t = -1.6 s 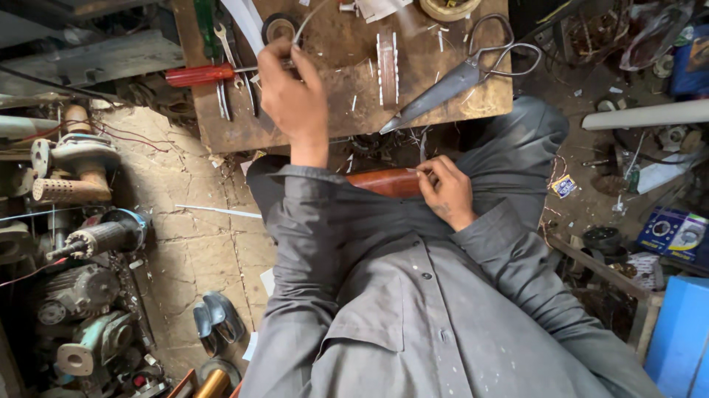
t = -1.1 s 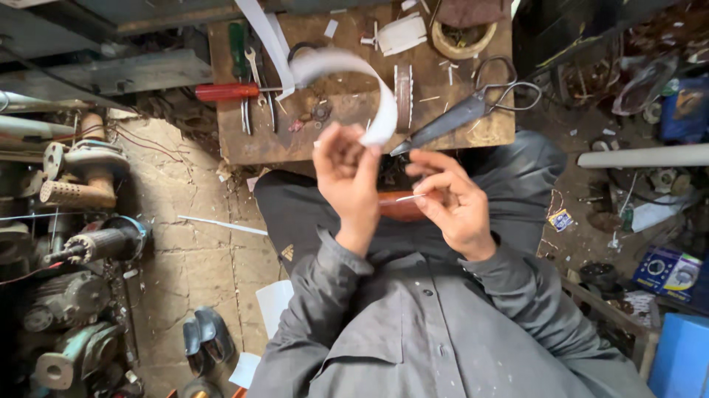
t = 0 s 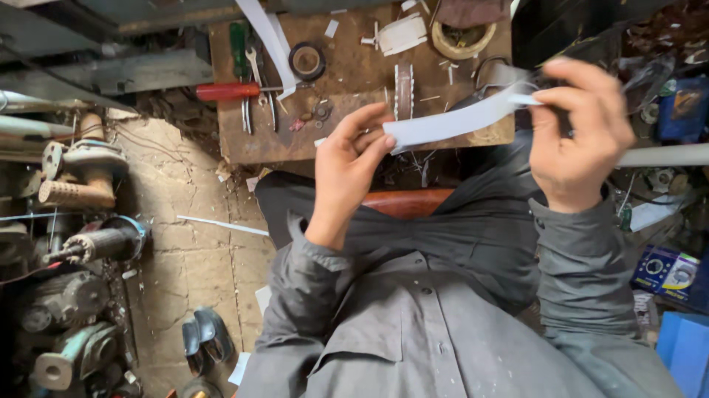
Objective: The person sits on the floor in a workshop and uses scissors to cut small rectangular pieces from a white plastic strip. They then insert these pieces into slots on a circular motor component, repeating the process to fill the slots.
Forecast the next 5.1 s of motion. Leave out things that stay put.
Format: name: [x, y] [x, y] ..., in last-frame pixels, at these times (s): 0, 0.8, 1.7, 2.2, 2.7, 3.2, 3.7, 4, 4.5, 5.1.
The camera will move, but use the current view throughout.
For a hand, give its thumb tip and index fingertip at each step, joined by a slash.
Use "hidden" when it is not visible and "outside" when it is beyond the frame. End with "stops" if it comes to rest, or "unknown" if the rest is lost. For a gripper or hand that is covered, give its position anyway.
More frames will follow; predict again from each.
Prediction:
large metal scissors: [461, 114] [461, 114] [461, 114] [461, 114] [461, 114] [461, 114] [461, 114] [464, 116] [471, 139] [453, 233]
long white plastic strip: [471, 117] [467, 110] [527, 122] [517, 125] [513, 123] [513, 126] [449, 110] [430, 75] [427, 64] [427, 62]
small creased white plastic template piece: [524, 101] hidden [440, 149] [442, 150] [440, 151] [439, 152] [414, 126] [387, 93] [388, 81] [385, 80]
left hand: [392, 138]/[382, 105] [429, 160]/[430, 148] [426, 156]/[429, 140] [430, 155]/[432, 138] [430, 157]/[431, 142] [430, 157]/[430, 141] [407, 128]/[405, 115] [380, 95]/[378, 82] [380, 85]/[379, 73] [378, 83]/[376, 72]
right hand: [533, 97]/[542, 97] [445, 165]/[443, 153] [449, 155]/[453, 145] [449, 156]/[455, 143] [448, 159]/[454, 144] [447, 160]/[454, 143] [454, 153]/[456, 140] [514, 107]/[493, 82] [519, 131]/[498, 108] [489, 274]/[444, 230]

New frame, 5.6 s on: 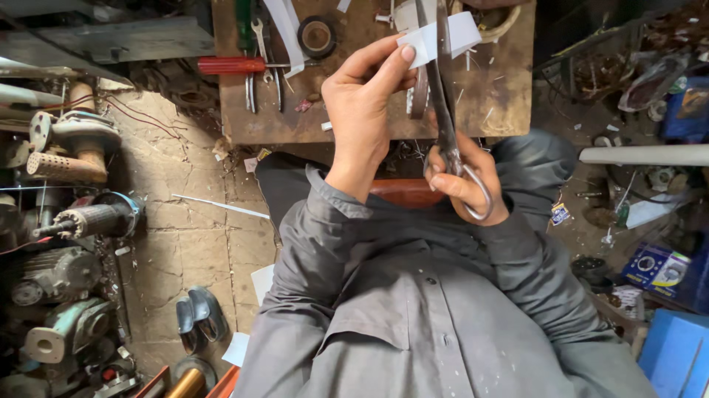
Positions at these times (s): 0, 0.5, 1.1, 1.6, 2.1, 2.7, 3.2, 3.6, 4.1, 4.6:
large metal scissors: [445, 127] [435, 122] [432, 98] [494, 132] [539, 117] [483, 174] [481, 175] [480, 176] [478, 176] [473, 235]
long white plastic strip: [463, 31] [464, 34] [464, 61] stops
small creased white plastic template piece: [412, 49] [416, 50] [408, 25] [454, 165] [472, 135] [466, 116] [467, 113] [466, 113] [465, 112] [378, 85]
left hand: [403, 54]/[400, 37] [408, 55]/[405, 39] [399, 29]/[396, 15] [446, 166]/[452, 105] [461, 137]/[462, 132] [454, 116]/[456, 112] [455, 113]/[456, 110] [454, 113]/[456, 111] [456, 111]/[457, 108] [370, 95]/[372, 80]
right hand: [437, 183]/[430, 118] [433, 175]/[431, 116] [428, 152]/[431, 101] [468, 174]/[491, 107] [483, 154]/[520, 98] [469, 232]/[461, 173] [470, 231]/[464, 175] [466, 231]/[464, 176] [460, 227]/[464, 177] [482, 268]/[492, 228]

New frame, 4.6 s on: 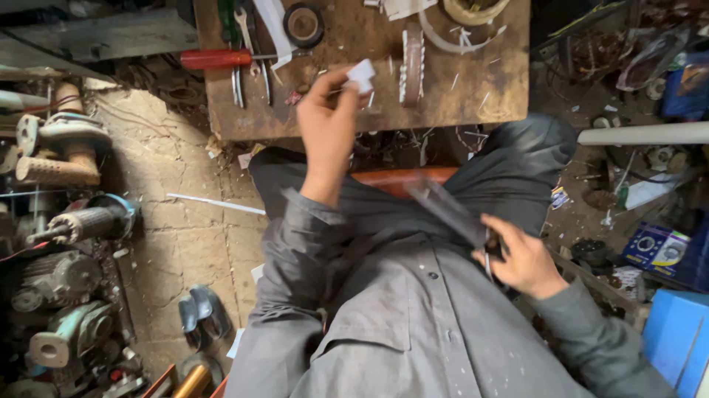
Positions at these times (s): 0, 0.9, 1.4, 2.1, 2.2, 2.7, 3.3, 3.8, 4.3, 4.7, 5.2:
long white plastic strip: [452, 48] [453, 45] [514, 146] [515, 93] [534, 136] [595, 155] [610, 167] [584, 192] [573, 186] [562, 106] [531, 63]
small creased white plastic template piece: [361, 75] [402, 136] [430, 122] [405, 117] [422, 131] [464, 130] [473, 136] [470, 144] [470, 143] [446, 112] [424, 87]
left hand: [353, 86]/[354, 70] [397, 138]/[399, 125] [417, 123]/[416, 108] [396, 125]/[382, 98] [414, 135]/[404, 110] [453, 139]/[442, 108] [461, 142]/[465, 124] [458, 146]/[462, 133] [455, 146]/[461, 127] [433, 114]/[436, 101] [415, 89]/[414, 77]
right hand: [476, 256]/[485, 216] [499, 77]/[492, 61] [533, 165]/[523, 152] [474, 163]/[476, 157] [450, 177]/[459, 162] [481, 134]/[491, 117] [488, 138]/[489, 125] [483, 148]/[486, 137] [482, 146]/[489, 134] [461, 175]/[462, 162] [499, 268]/[479, 230]

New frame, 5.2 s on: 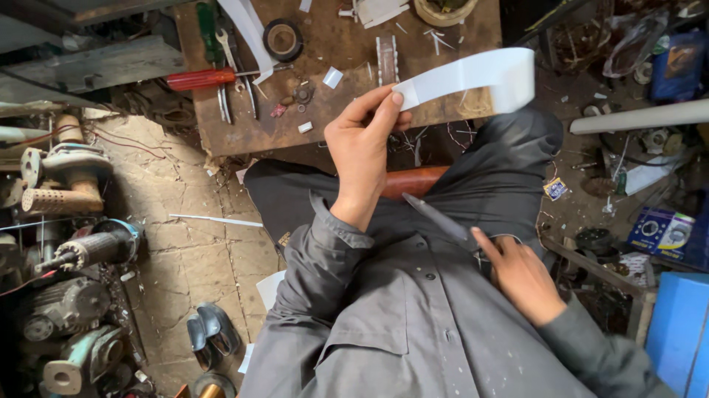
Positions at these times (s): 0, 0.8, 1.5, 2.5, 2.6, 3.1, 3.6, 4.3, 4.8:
large metal scissors: [461, 234] [446, 161] [442, 157] [451, 214] [457, 228] [457, 220] stops
long white plastic strip: [493, 66] [506, 53] [514, 64] [316, 124] [384, 77] [518, 163] [495, 170] [488, 165] [515, 161]
small creased white plastic template piece: [404, 95] [411, 90] [414, 91] [328, 67] [310, 69] [434, 144] [360, 119] [429, 142] [447, 145]
left hand: [395, 97]/[395, 86] [404, 95]/[403, 83] [403, 91]/[401, 82] [318, 72]/[314, 74] [301, 72]/[298, 73] [427, 144]/[423, 140] [346, 119]/[344, 106] [420, 142]/[416, 130] [437, 149]/[437, 139]
right hand: [501, 266]/[478, 230] [442, 208]/[434, 155] [440, 206]/[436, 158] [460, 245]/[461, 205] [477, 254]/[475, 221] [468, 148]/[468, 136] [456, 162]/[456, 156] [452, 149]/[452, 138] [461, 149]/[464, 139]

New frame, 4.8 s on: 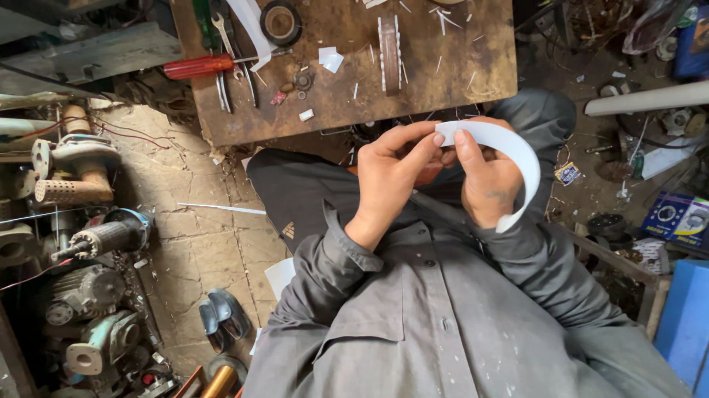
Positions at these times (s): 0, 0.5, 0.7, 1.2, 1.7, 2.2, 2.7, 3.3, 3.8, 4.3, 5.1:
large metal scissors: [454, 216] [454, 216] [454, 216] [454, 216] [454, 216] [462, 220] [462, 171] [450, 159] [445, 163] [455, 221] [456, 220]
long white plastic strip: [518, 150] [526, 161] [517, 158] [532, 160] [539, 113] [515, 71] [517, 47] [520, 60] [510, 63] [397, 57] [534, 141]
small creased white plastic template piece: [446, 134] [449, 138] [448, 137] [452, 139] [448, 121] [420, 95] [420, 80] [424, 84] [414, 92] [321, 54] [369, 83]
left hand: [436, 139]/[436, 127] [437, 142]/[435, 126] [438, 142]/[436, 124] [441, 144]/[446, 129] [438, 126]/[440, 113] [411, 101]/[410, 88] [410, 85]/[409, 72] [416, 88]/[414, 74] [405, 87]/[399, 90] [311, 58]/[305, 57] [362, 90]/[358, 86]
right hand: [461, 138]/[465, 127] [461, 143]/[467, 130] [461, 143]/[467, 130] [463, 144]/[469, 132] [458, 175]/[458, 163] [498, 252]/[482, 210] [486, 231]/[454, 172] [442, 211]/[439, 163] [440, 212]/[435, 166] [471, 250]/[472, 216] [496, 127]/[492, 123]

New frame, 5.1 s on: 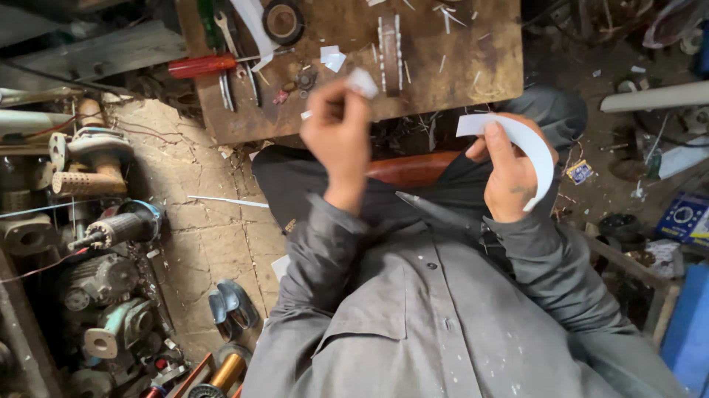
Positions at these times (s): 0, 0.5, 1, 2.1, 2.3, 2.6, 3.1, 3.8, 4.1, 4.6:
large metal scissors: [460, 221] [460, 221] [460, 221] [460, 221] [460, 221] [460, 221] [460, 221] [448, 172] [444, 152] [450, 154]
long white plastic strip: [530, 142] [486, 144] [466, 154] [498, 155] [503, 156] [498, 155] [425, 64] [473, 32] [497, 62] [504, 68]
small creased white plastic template piece: [362, 83] [389, 125] [416, 137] [429, 141] [430, 142] [430, 137] [370, 82] [393, 74] [413, 85] [418, 90]
left hand: [355, 91]/[351, 86] [376, 130]/[375, 124] [413, 144]/[408, 131] [418, 144]/[420, 131] [417, 142]/[423, 130] [420, 143]/[423, 129] [362, 86]/[363, 73] [383, 77]/[383, 66] [403, 90]/[402, 77] [407, 93]/[407, 80]
right hand: [491, 128]/[487, 123] [455, 133]/[453, 125] [431, 140]/[429, 132] [444, 148]/[443, 134] [445, 146]/[445, 133] [442, 142]/[442, 131] [486, 237]/[482, 216] [458, 232]/[441, 171] [433, 207]/[431, 150] [439, 206]/[436, 152]

